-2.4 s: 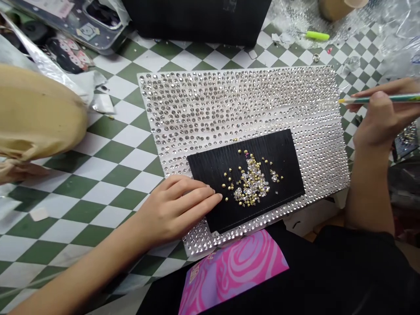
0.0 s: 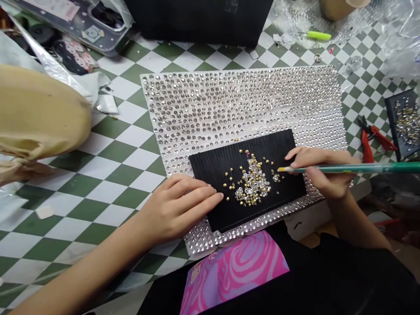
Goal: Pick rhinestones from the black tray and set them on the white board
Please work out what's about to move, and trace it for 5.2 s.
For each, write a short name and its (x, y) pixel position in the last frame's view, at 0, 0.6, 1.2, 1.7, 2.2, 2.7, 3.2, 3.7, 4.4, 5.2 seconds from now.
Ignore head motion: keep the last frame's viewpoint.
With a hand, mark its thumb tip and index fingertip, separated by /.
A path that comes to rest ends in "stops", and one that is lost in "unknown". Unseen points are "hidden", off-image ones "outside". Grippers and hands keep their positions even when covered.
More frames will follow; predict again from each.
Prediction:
green rhinestone picker pen: (354, 169) (383, 104) (381, 111) (362, 160) (343, 183) (377, 157) (385, 103) (383, 103) (369, 149) (393, 125)
right hand: (305, 165)/(297, 165) (356, 100)/(359, 100) (347, 105)/(344, 103) (311, 153)/(307, 148) (295, 177)/(286, 176) (339, 148)/(335, 144) (355, 99)/(359, 101) (350, 100)/(354, 102) (327, 140)/(325, 134) (368, 123)/(365, 120)

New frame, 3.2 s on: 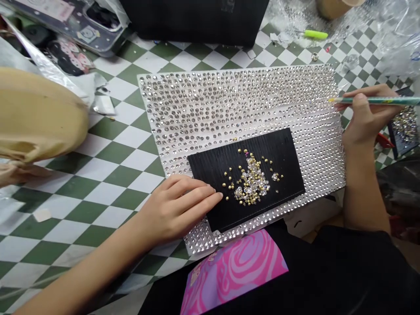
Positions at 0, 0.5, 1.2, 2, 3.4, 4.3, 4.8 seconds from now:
green rhinestone picker pen: (381, 101) (379, 101) (366, 146) (389, 122) (366, 169) (399, 99) (387, 96)
right hand: (351, 98)/(355, 99) (347, 98)/(351, 100) (324, 139)/(322, 132) (365, 121)/(361, 118) (321, 158)/(316, 159) (377, 95)/(381, 99) (355, 95)/(375, 93)

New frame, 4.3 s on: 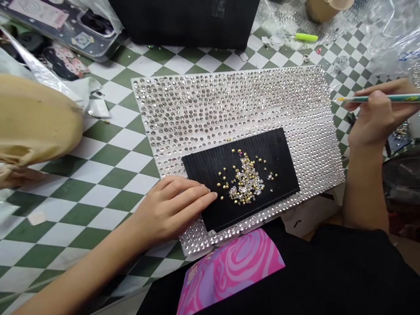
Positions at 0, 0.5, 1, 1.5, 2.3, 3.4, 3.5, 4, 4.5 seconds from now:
green rhinestone picker pen: (386, 98) (376, 95) (371, 118) (331, 175) (369, 106) (364, 109) (364, 109) (367, 109) (373, 109)
right hand: (366, 94)/(370, 98) (346, 95)/(365, 92) (332, 120)/(329, 119) (289, 179)/(281, 180) (336, 102)/(337, 103) (331, 104)/(330, 103) (331, 104)/(329, 104) (333, 105)/(333, 105) (350, 104)/(349, 97)

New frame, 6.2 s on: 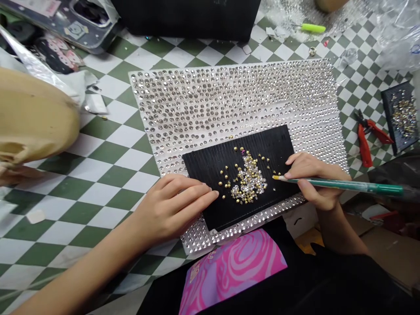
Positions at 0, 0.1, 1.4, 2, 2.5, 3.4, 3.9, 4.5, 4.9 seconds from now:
green rhinestone picker pen: (338, 184) (349, 178) (381, 103) (377, 103) (379, 103) (379, 104) (389, 101) (336, 184) (329, 197)
right hand: (295, 181)/(287, 180) (308, 173)/(300, 171) (349, 96)/(360, 98) (341, 97)/(359, 99) (349, 97)/(359, 99) (345, 100)/(359, 98) (372, 92)/(374, 94) (297, 179)/(300, 164) (287, 189)/(285, 182)

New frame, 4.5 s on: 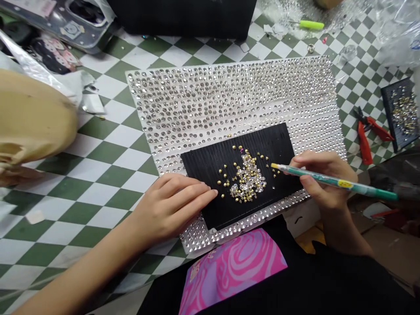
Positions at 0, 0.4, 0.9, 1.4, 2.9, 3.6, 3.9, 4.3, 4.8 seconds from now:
green rhinestone picker pen: (335, 181) (328, 195) (378, 142) (380, 104) (324, 183) (387, 102) (382, 100) (381, 101) (345, 172)
right hand: (296, 177)/(298, 161) (286, 187)/(283, 180) (348, 136)/(347, 130) (350, 98)/(353, 98) (286, 181)/(281, 179) (360, 96)/(362, 98) (351, 93)/(360, 95) (348, 94)/(354, 98) (302, 164)/(298, 162)

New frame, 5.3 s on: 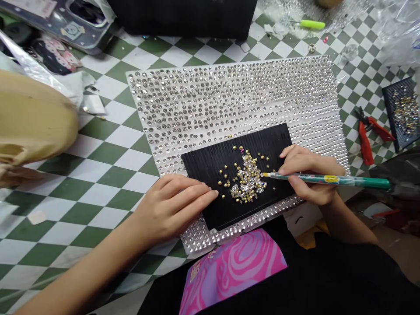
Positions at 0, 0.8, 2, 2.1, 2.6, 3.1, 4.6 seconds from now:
green rhinestone picker pen: (325, 179) (352, 168) (385, 102) (385, 103) (396, 103) (324, 178) (389, 86)
right hand: (286, 179)/(281, 181) (309, 161)/(306, 161) (357, 95)/(360, 94) (356, 94)/(358, 93) (379, 99)/(379, 92) (283, 174)/(276, 173) (369, 89)/(381, 82)

